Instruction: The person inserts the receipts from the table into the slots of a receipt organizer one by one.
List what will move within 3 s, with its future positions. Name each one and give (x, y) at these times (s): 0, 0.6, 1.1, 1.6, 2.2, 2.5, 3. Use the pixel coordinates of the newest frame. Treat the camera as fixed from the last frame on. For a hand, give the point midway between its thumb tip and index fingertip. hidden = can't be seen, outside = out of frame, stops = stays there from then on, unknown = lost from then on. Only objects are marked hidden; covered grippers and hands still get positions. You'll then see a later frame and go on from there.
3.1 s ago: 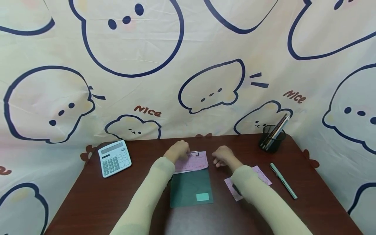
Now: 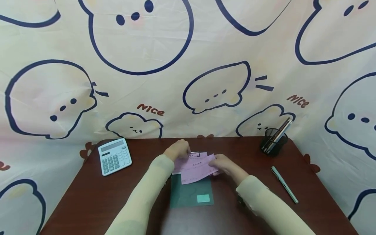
green clipboard receipt organizer: (192, 185) (192, 185) (192, 185) (193, 181) (194, 181) (196, 178) hidden
right hand: (205, 162) (199, 166) (199, 167) (199, 168) (204, 159) (205, 157) unknown

